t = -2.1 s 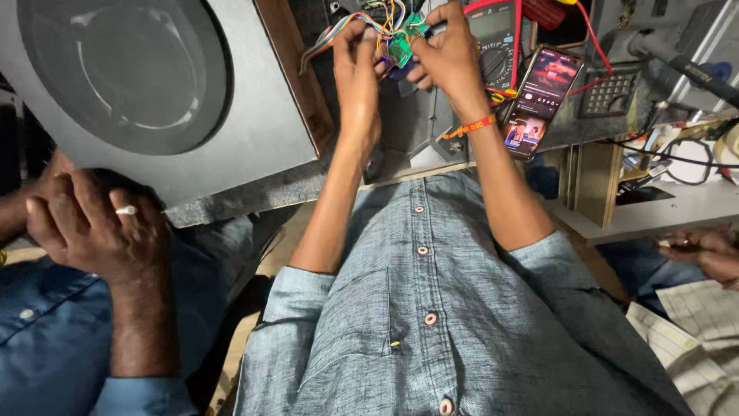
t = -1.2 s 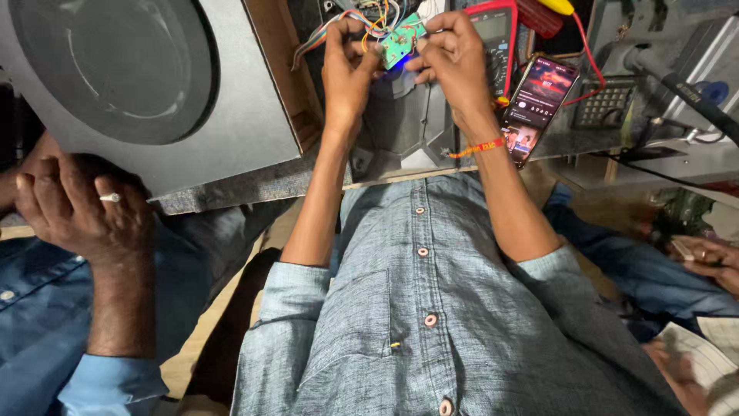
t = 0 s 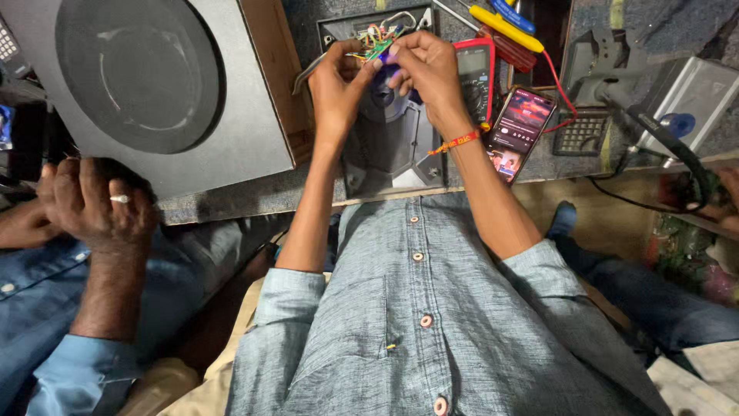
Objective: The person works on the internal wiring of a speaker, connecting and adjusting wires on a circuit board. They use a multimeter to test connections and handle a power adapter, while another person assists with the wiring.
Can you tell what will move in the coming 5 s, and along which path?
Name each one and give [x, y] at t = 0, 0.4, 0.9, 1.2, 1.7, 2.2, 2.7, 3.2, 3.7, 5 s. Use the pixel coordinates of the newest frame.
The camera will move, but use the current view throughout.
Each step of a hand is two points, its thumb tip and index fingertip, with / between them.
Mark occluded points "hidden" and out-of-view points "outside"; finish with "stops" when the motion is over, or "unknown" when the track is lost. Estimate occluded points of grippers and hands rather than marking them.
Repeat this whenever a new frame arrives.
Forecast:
small green circuit board with wires: [379, 50] [384, 44] [379, 50] [372, 49] [369, 31] [368, 29] [370, 33] [371, 34] [374, 39] [369, 41]
left hand: [375, 64]/[361, 50] [355, 63]/[347, 49] [361, 54]/[357, 49] [352, 43]/[347, 35] [341, 30]/[340, 40] [346, 32]/[344, 35] [355, 41]/[347, 41] [352, 33]/[343, 26] [355, 49]/[349, 30] [354, 27]/[342, 13]
right hand: [397, 50]/[395, 51] [400, 41]/[403, 41] [398, 42]/[398, 41] [397, 44]/[400, 42] [386, 50]/[394, 47] [373, 41]/[380, 38] [372, 44]/[379, 39] [377, 48]/[383, 45] [386, 47]/[391, 47] [402, 60]/[399, 51]

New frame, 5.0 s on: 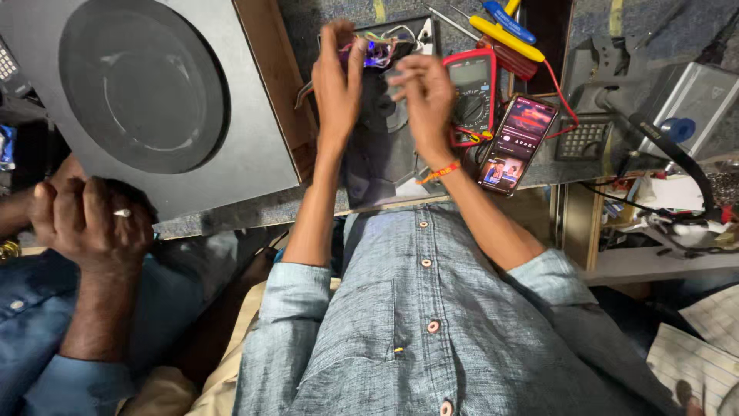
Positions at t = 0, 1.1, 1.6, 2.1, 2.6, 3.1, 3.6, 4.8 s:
small green circuit board with wires: [375, 53] [384, 60] [404, 67] [402, 62] [396, 68] [399, 66] [385, 68] [388, 69]
left hand: [362, 39]/[350, 26] [372, 52]/[361, 57] [399, 96]/[379, 70] [376, 104]/[392, 100] [373, 90]/[377, 83] [383, 87]/[381, 79] [378, 82]/[376, 72] [372, 76]/[376, 73]
right hand: [407, 72]/[403, 63] [399, 85]/[395, 70] [419, 75]/[407, 85] [414, 67]/[411, 80] [408, 64]/[410, 84] [400, 79]/[412, 73] [394, 69]/[396, 63] [397, 71]/[397, 65]

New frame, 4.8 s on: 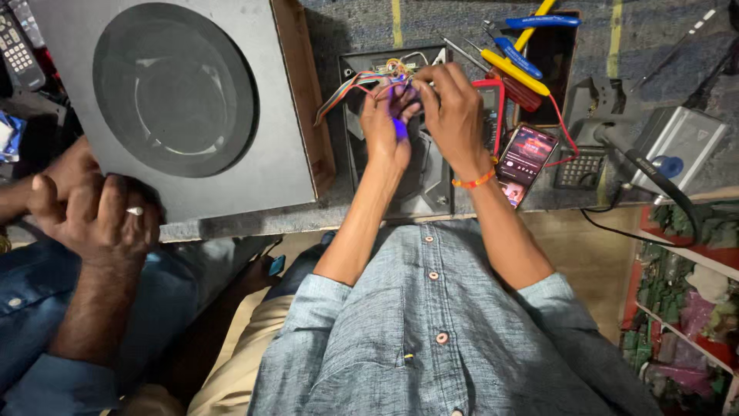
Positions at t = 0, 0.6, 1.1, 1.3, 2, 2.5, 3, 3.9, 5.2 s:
small green circuit board with wires: [406, 82] [404, 84] [407, 84] [411, 81] [417, 75] [409, 64] [417, 57] [414, 56] [428, 65]
left hand: [387, 88]/[390, 85] [393, 90]/[392, 84] [397, 98]/[391, 83] [395, 99]/[389, 83] [392, 98]/[391, 87] [384, 80]/[388, 80] [392, 80]/[391, 80] [389, 80]/[386, 79] [388, 89]/[409, 85]
right hand: [420, 84]/[421, 78] [420, 84]/[421, 79] [424, 91]/[425, 87] [430, 89]/[428, 95] [425, 85]/[440, 62] [425, 66]/[429, 46] [427, 60]/[438, 43] [424, 58]/[439, 43] [438, 68]/[441, 42]

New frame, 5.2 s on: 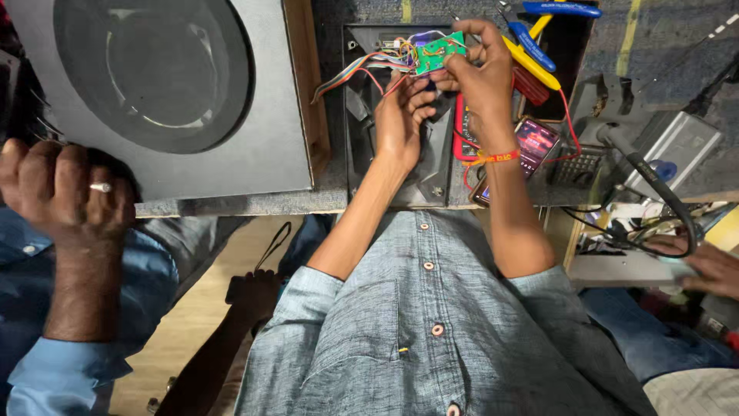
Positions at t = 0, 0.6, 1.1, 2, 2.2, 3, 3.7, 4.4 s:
small green circuit board with wires: [439, 53] [436, 73] [440, 79] [424, 98] [421, 97] [409, 96] [407, 101] [400, 98]
left hand: [395, 75]/[416, 74] [404, 84]/[410, 82] [406, 89]/[408, 88] [393, 104]/[398, 92] [393, 109]/[398, 95] [394, 116]/[393, 104] [395, 124]/[396, 115] [390, 127]/[390, 117]
right hand: [450, 57]/[455, 30] [434, 75]/[442, 59] [439, 84]/[442, 66] [429, 92]/[424, 86] [427, 87]/[425, 78] [419, 88]/[419, 61] [422, 88]/[429, 63] [410, 89]/[415, 69]

